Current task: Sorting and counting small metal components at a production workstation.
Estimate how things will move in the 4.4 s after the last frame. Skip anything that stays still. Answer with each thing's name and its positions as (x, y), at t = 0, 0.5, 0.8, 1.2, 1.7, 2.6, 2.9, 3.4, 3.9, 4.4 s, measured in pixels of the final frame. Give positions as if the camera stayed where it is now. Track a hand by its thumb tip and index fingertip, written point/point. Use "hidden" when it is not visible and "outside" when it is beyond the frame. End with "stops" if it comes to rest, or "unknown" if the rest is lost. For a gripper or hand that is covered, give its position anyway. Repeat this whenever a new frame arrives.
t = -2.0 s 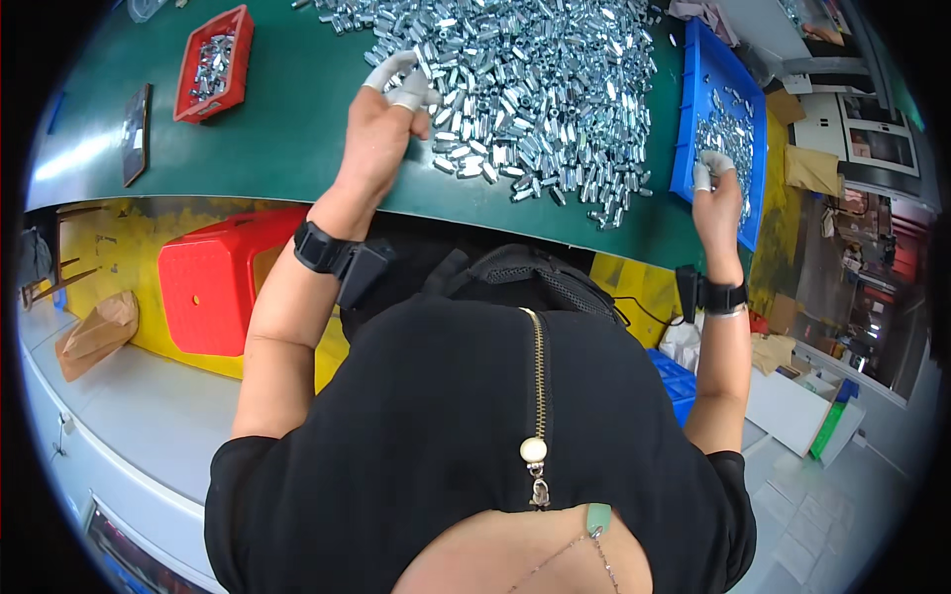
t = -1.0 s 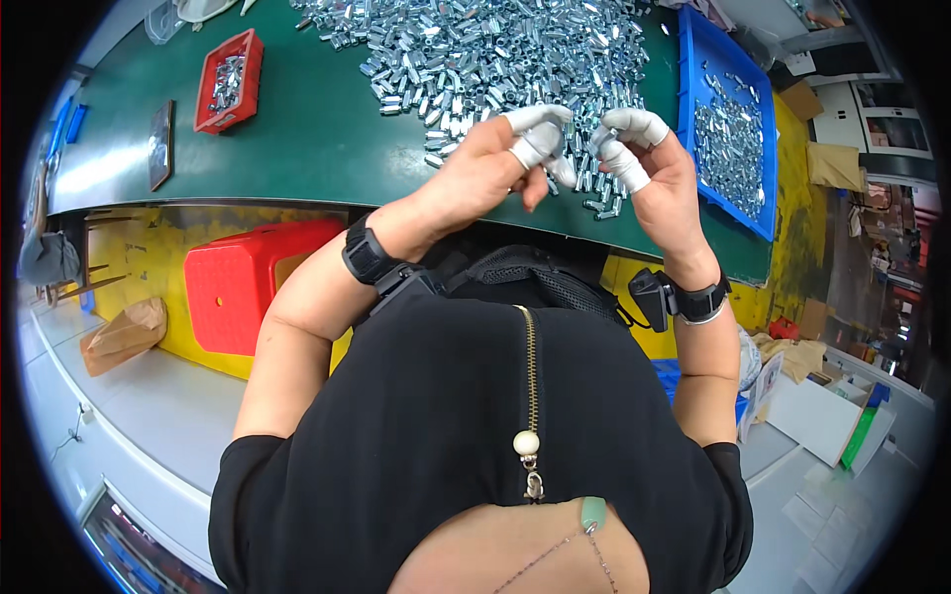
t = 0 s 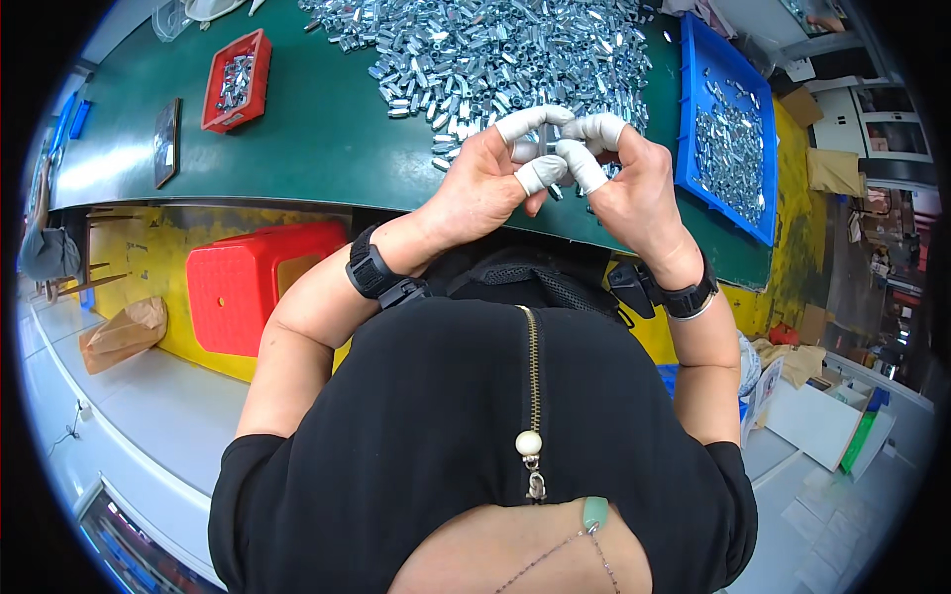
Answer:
round steel ring gauge: (542, 140) (545, 136) (549, 142) (543, 152) (530, 163) (544, 155) (531, 153) (520, 145) (593, 166) (582, 147)
small silver metal component: (557, 143) (562, 140) (565, 145) (557, 156) (545, 165) (558, 156) (545, 158) (534, 144) (602, 166) (590, 149)
left hand: (565, 165)/(574, 121) (563, 159)/(571, 121) (567, 167)/(575, 130) (561, 175)/(572, 145) (553, 186)/(565, 157) (559, 180)/(574, 137) (544, 178)/(561, 133) (526, 177)/(541, 122) (602, 190)/(616, 146) (598, 169)/(603, 129)
right hand: (572, 149)/(573, 138) (567, 150)/(568, 140) (576, 152)/(576, 147) (570, 163)/(569, 155) (561, 174)/(559, 168) (568, 158)/(565, 151) (556, 164)/(557, 148) (536, 155)/(542, 151) (606, 172)/(600, 174) (592, 152)/(594, 144)

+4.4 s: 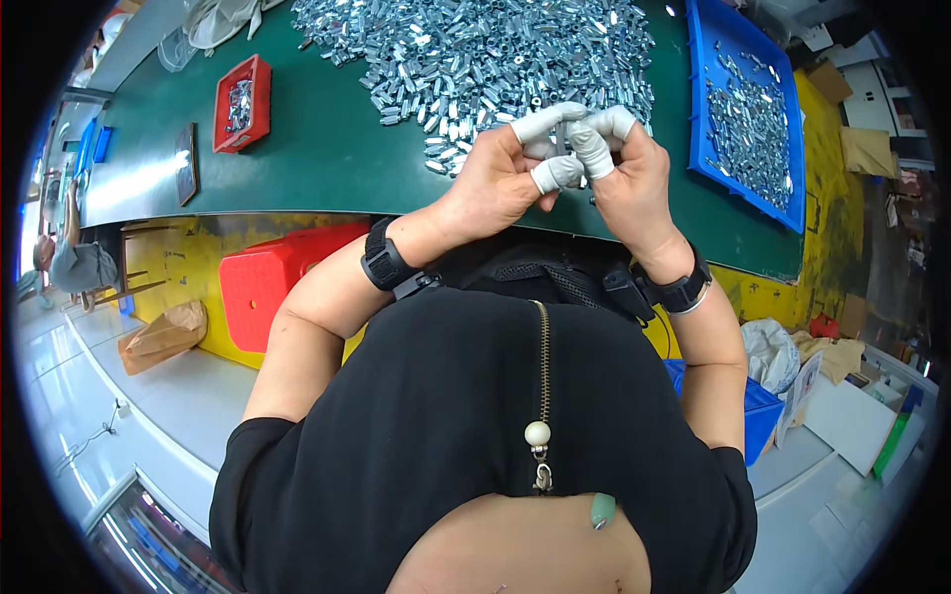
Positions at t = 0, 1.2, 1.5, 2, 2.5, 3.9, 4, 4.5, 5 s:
round steel ring gauge: (562, 138) (507, 127) (505, 113) (518, 130) (490, 128) (538, 139) (537, 171) (471, 131) (466, 126)
small silver metal component: (574, 140) (519, 124) (529, 117) (546, 132) hidden (557, 153) (552, 186) hidden hidden
left hand: (578, 160)/(586, 116) (518, 153)/(521, 90) (523, 140)/(532, 94) (535, 159)/(544, 104) (501, 152)/(498, 81) (533, 167)/(562, 114) (527, 181)/(563, 137) (485, 132)/(495, 123) (465, 122)/(480, 112)
right hand: (575, 142)/(578, 133) (519, 110)/(528, 151) (532, 122)/(534, 106) (547, 153)/(548, 112) (511, 127)/(511, 129) (561, 127)/(549, 169) (556, 160)/(546, 201) (501, 156)/(511, 153) (485, 126)/(479, 135)

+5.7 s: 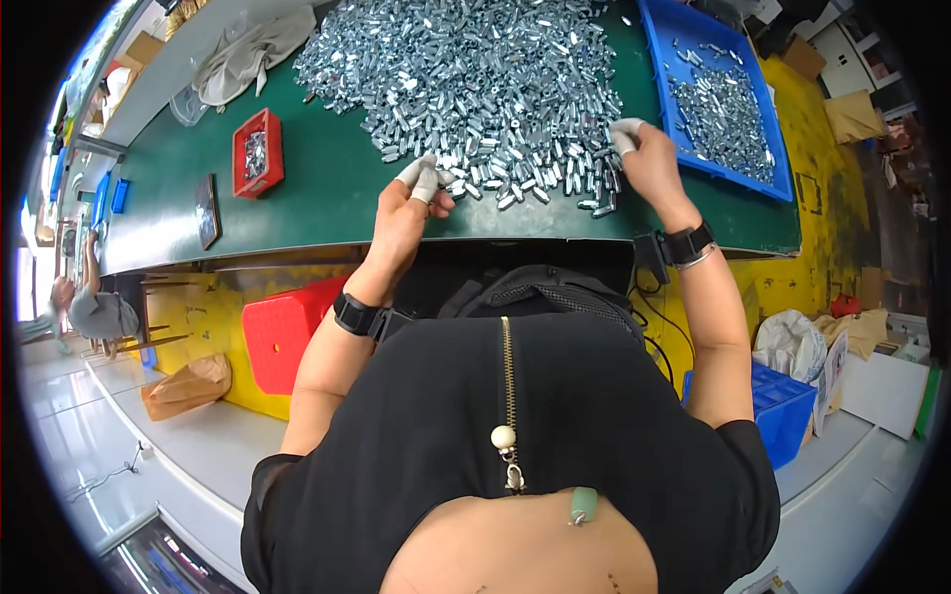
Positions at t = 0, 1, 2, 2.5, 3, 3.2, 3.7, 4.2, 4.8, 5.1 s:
round steel ring gauge: (435, 171) (478, 175) (517, 157) (435, 150) (373, 190) (372, 183) (232, 150) (189, 145) (174, 113) (239, 101)
small silver metal component: (612, 140) (496, 168) (532, 156) hidden hidden hidden hidden hidden hidden hidden
left hand: (430, 169)/(439, 162) (477, 169)/(496, 160) (527, 171)/(530, 133) (444, 144)/(455, 139) (381, 183)/(382, 169) (374, 184)/(378, 167) (198, 173)/(257, 71) (188, 170)/(245, 67) (166, 150)/(218, 57) (216, 127)/(271, 40)
right hand: (613, 142)/(615, 130) (501, 168)/(485, 152) (533, 153)/(531, 158) (689, 117)/(688, 110) (545, 163)/(539, 155) (600, 155)/(595, 148) (676, 209)/(674, 203) (675, 208)/(674, 202) (676, 202)/(675, 196) (670, 209)/(671, 203)

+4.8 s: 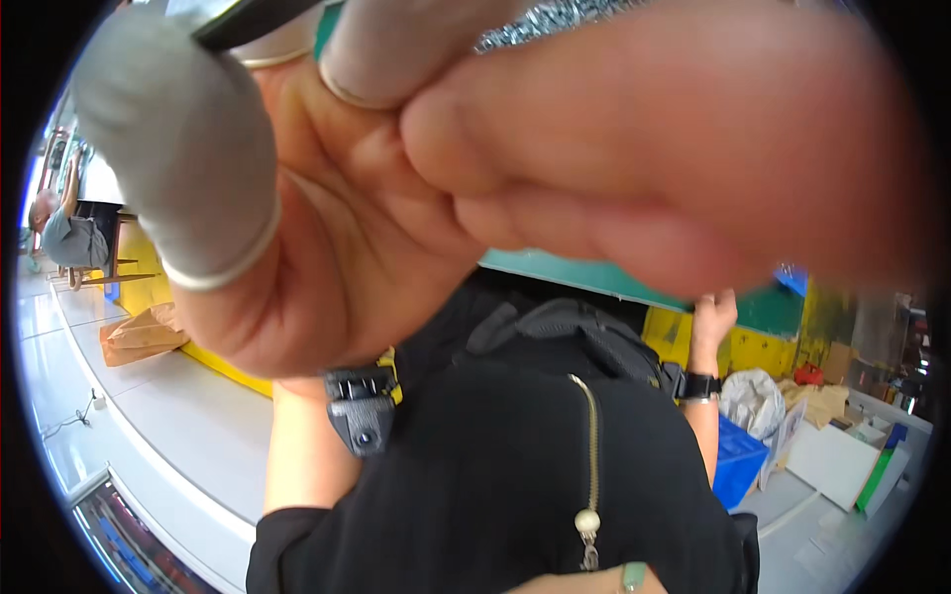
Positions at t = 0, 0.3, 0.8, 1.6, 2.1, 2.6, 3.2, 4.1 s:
round steel ring gauge: (250, 18) (416, 56) (456, 194) (526, 181) (612, 221) (608, 219) (558, 201) (556, 206)
small silver metal component: hidden hidden hidden hidden (644, 236) (622, 214) (616, 221) hidden
left hand: (217, 113)/outside (392, 105)/outside (469, 201)/(462, 175) (527, 193)/(528, 177) (638, 228)/(646, 227) (619, 241)/(628, 178) (559, 195)/(569, 185) (568, 214)/(573, 199)
right hand: (708, 275)/(708, 268) (702, 280)/(702, 273) (665, 291)/(681, 275) (688, 192)/(690, 178) (643, 232)/(641, 221) (629, 221)/(630, 210) (625, 217)/(625, 215) (647, 231)/(645, 208)

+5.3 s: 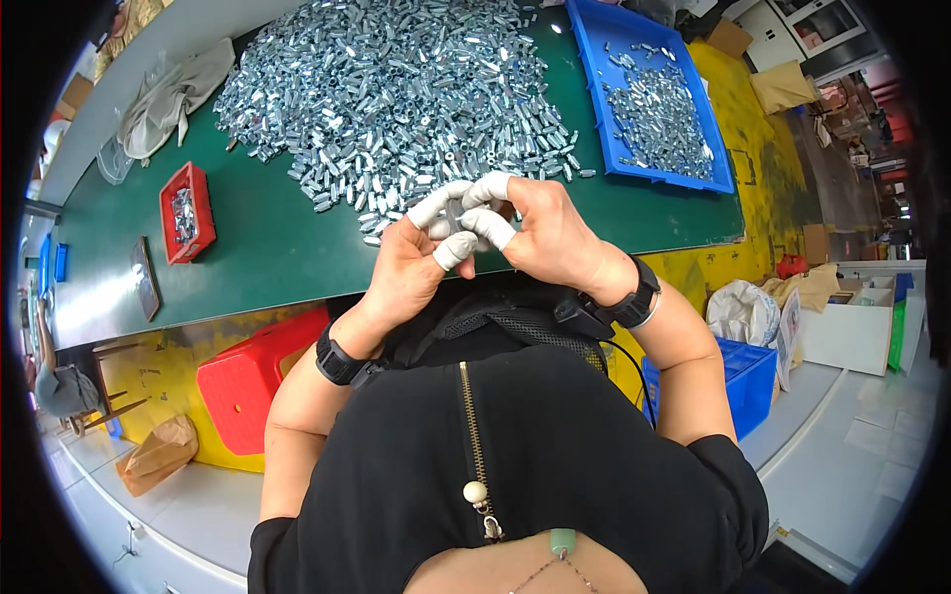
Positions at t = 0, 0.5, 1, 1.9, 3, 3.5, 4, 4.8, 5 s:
round steel ring gauge: (453, 215) (437, 207) (427, 201) (439, 207) (425, 211) (410, 208) (433, 202) (443, 208) (436, 208)
small silver metal component: (467, 211) (449, 203) (549, 175) hidden hidden hidden hidden hidden hidden
small silver metal component: hidden hidden hidden (450, 203) (646, 115) hidden hidden hidden hidden
small silver metal component: hidden hidden hidden hidden hidden hidden (480, 168) (454, 205) (446, 205)
left hand: (471, 237)/(474, 191) (453, 228)/(448, 179) (431, 197)/(455, 196) (430, 204)/(464, 203) (423, 198)/(442, 199) (410, 205)/(427, 200) (427, 200)/(447, 197) (459, 227)/(461, 186) (453, 231)/(452, 185)
right hand: (475, 219)/(473, 203) (450, 204)/(450, 203) (556, 168)/(558, 164) (465, 204)/(450, 189) (631, 127)/(634, 115) (600, 181)/(599, 159) (488, 182)/(481, 161) (473, 215)/(465, 197) (461, 212)/(458, 202)

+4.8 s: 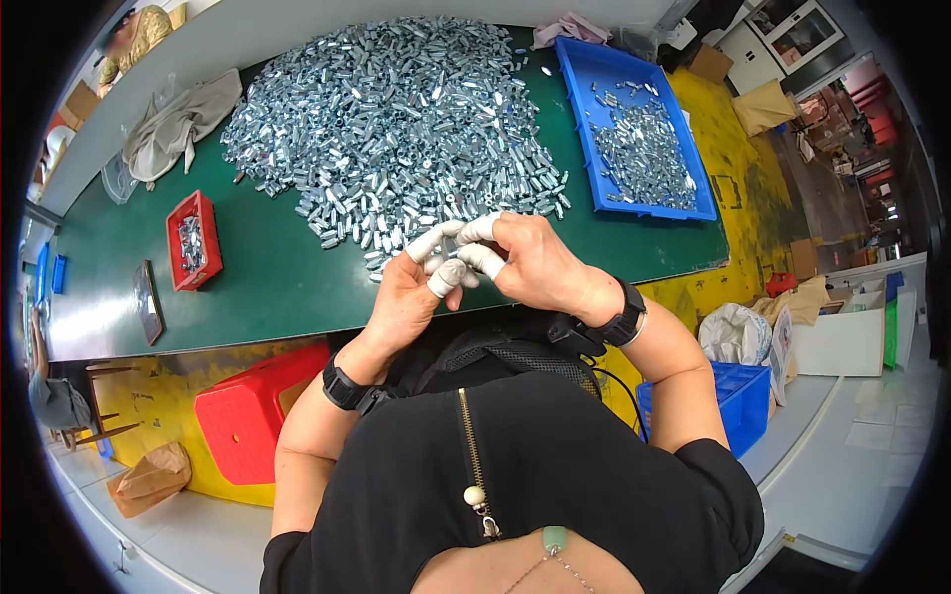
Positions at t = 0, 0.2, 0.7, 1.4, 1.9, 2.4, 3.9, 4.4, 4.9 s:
round steel ring gauge: (447, 248) (440, 248) (433, 240) (446, 247) (427, 232) (437, 239) (442, 235) stops
small silver metal component: (458, 245) (450, 245) (446, 244) (459, 245) (445, 226) (448, 234) (453, 230) (449, 224) (458, 233)
left hand: (463, 266)/(462, 227) (457, 269)/(455, 227) (454, 272)/(454, 223) (464, 266)/(456, 212) (448, 252)/(435, 199) (458, 262)/(447, 205) (462, 252)/(451, 201) (459, 256)/(458, 209) (455, 245)/(454, 211)
right hand: (475, 255)/(467, 238) (464, 252)/(460, 242) (456, 242)/(453, 232) (464, 238)/(469, 250) (446, 230)/(442, 218) (449, 221)/(456, 239) (450, 219)/(443, 231) (453, 227)/(463, 229) (465, 241)/(464, 236)

